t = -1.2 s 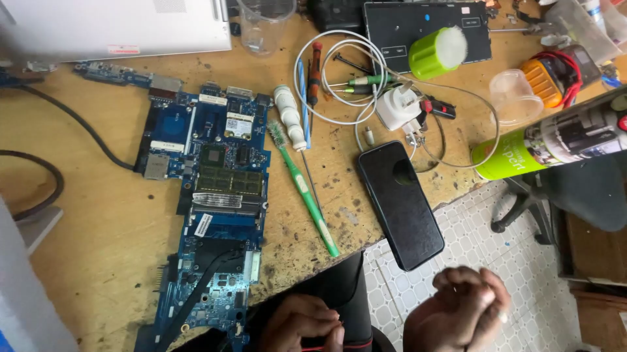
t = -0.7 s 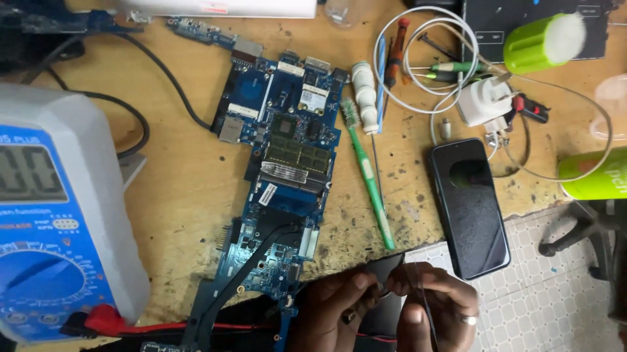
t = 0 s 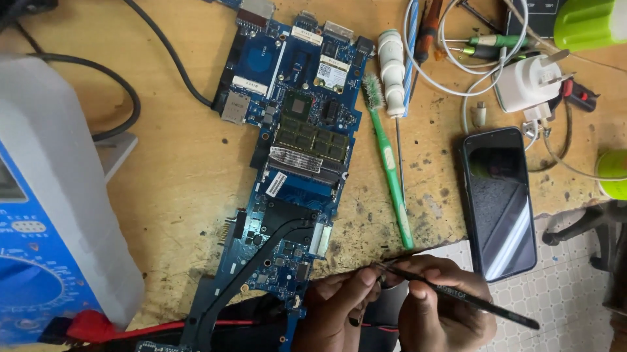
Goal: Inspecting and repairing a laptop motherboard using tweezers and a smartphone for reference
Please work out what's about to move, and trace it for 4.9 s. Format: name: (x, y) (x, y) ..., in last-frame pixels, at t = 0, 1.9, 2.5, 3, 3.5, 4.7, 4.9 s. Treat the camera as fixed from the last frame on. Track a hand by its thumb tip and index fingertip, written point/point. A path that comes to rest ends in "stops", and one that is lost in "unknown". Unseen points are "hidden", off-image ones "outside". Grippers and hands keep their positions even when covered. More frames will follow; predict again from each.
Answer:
black tweezers: (458, 295) (454, 294) (563, 300) (542, 286) (545, 294) (527, 293) (526, 292)
left hand: (369, 267)/(378, 286) (363, 270)/(371, 266) (367, 268)/(365, 278) (370, 270)/(372, 276) (367, 271)/(361, 283) (368, 269)/(375, 274) (368, 270)/(375, 268)
right hand: (418, 285)/(431, 282) (431, 291)/(432, 281) (571, 248)/(554, 228) (540, 253)/(539, 238) (553, 261)/(549, 236) (541, 267)/(549, 229) (542, 263)/(547, 226)

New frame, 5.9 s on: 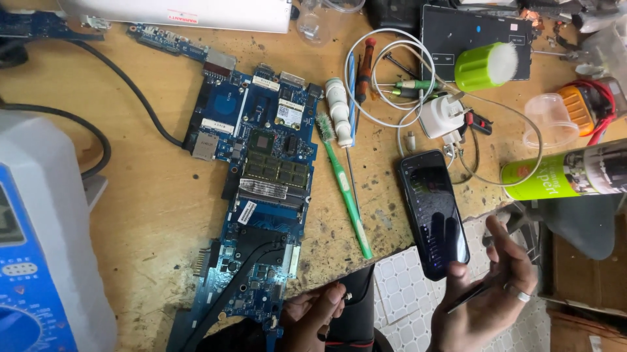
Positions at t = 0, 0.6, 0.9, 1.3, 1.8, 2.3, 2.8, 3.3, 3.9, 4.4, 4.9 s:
black tweezers: (475, 291) (455, 268) (444, 258) (482, 295) (423, 311) (408, 294) (409, 292) (408, 287) (411, 282) stops
small power jack with cable: (338, 305) (338, 305) (336, 303) (337, 306) (338, 303) (344, 290) (340, 291) stops
left hand: (336, 288)/(340, 281) (335, 291)/(342, 284) (334, 289)/(336, 280) (335, 288)/(338, 282) (337, 285)/(345, 291) (337, 282)/(348, 294) (337, 282)/(346, 293) (336, 284)/(344, 283) (333, 283)/(344, 275) (346, 303)/(343, 286) (336, 289)/(343, 281)
right hand: (451, 263)/(501, 246) (428, 250)/(451, 209) (419, 239)/(435, 202) (475, 287)/(497, 243) (419, 313)/(406, 275) (372, 288)/(386, 288) (378, 285)/(387, 283) (380, 283)/(387, 280) (381, 278)/(387, 277) stops

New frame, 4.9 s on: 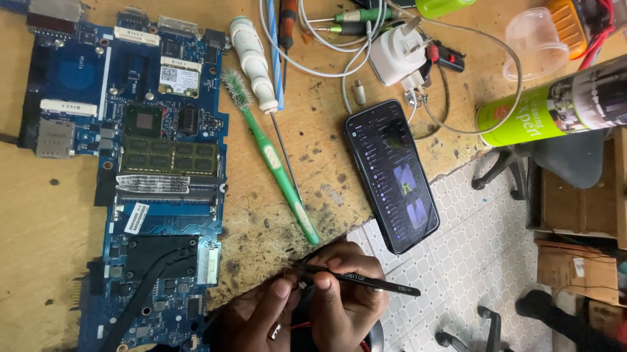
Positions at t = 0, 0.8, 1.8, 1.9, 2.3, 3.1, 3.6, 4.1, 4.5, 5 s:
black tweezers: (359, 279) (352, 294) (348, 295) (348, 296) (349, 299) (348, 296) (352, 295) (354, 289) (346, 296) (339, 302)
left hand: (287, 283)/(300, 268) (285, 280)/(302, 284) (308, 300)/(298, 281) (299, 286)/(303, 281) (297, 273)/(303, 282) (296, 274)/(291, 275) (297, 275)/(310, 287) (286, 278)/(292, 277) (292, 276)/(301, 287) (292, 278)/(319, 269)
right hand: (324, 275)/(331, 271) (320, 286)/(326, 281) (324, 293)/(330, 281) (323, 293)/(333, 283) (324, 293)/(331, 285) (326, 290)/(334, 283) (321, 287)/(330, 284) (329, 284)/(334, 279) (326, 292)/(330, 282) (317, 295)/(324, 283)

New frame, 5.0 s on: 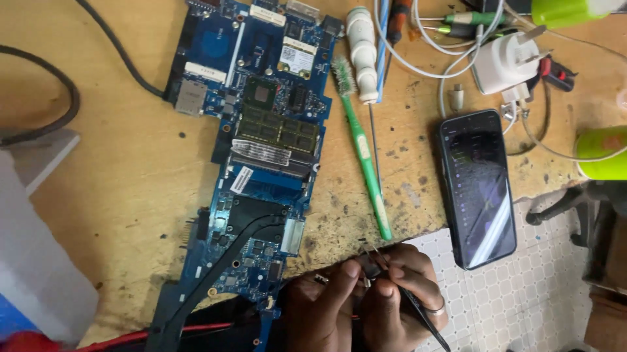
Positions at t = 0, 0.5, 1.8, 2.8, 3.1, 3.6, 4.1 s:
black tweezers: (411, 300) (419, 296) (423, 299) (413, 282) stops
left hand: (360, 266)/(383, 264) (361, 264)/(344, 297) (358, 260)/(343, 223) (361, 259)/(337, 217) (361, 259)/(339, 216) (360, 257)/(339, 218) (360, 255)/(342, 214)
right hand: (389, 288)/(396, 278) (392, 280)/(402, 279) (393, 274)/(402, 275) stops

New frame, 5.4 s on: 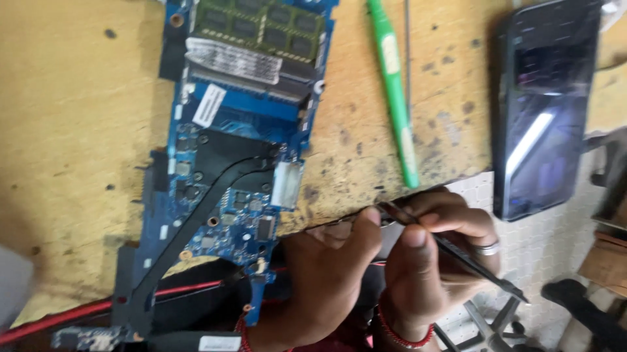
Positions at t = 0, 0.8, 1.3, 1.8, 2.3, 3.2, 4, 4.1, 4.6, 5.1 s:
black tweezers: (453, 250) (450, 276) (455, 273) (482, 258) (474, 253) (470, 255) (470, 262) (469, 262) (471, 262) (472, 247)
left hand: (364, 213)/(320, 159) (367, 215)/(346, 174) (368, 213)/(334, 167) (366, 216)/(332, 168) (368, 217)/(361, 182) (368, 219)/(360, 177) (368, 219)/(368, 184) (368, 218)/(367, 181) (370, 217)/(369, 190) (375, 218)/(371, 226)
right hand: (412, 230)/(419, 228) (405, 236)/(419, 244) (408, 232)/(422, 242) (427, 243)/(452, 236) (414, 231)/(441, 230) (410, 230)/(437, 232) (407, 231)/(435, 232) (406, 229)/(433, 232) (408, 225)/(434, 232) (410, 219)/(435, 223)

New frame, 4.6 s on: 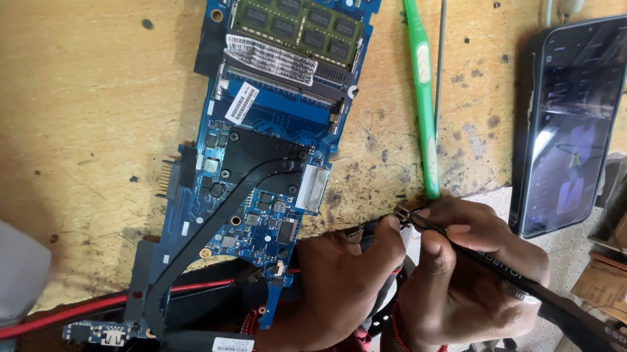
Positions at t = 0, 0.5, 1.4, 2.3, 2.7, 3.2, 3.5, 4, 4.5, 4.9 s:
black tweezers: (509, 274) (510, 258) (506, 267) (504, 267) (499, 274) (494, 257) (496, 259) (498, 260) (494, 255) (496, 255)
left hand: (395, 220)/(393, 193) (397, 221)/(391, 229) (393, 222)/(388, 180) (391, 222)/(385, 176) (393, 223)/(368, 178) (392, 224)/(364, 174) (392, 224)/(354, 170) (393, 223)/(363, 170) (392, 225)/(367, 184) (393, 222)/(373, 169)
right hand: (442, 231)/(468, 240) (446, 225)/(468, 231) (442, 232)/(469, 238) (440, 233)/(468, 236) (449, 248)/(478, 250) (445, 238)/(462, 239) stops

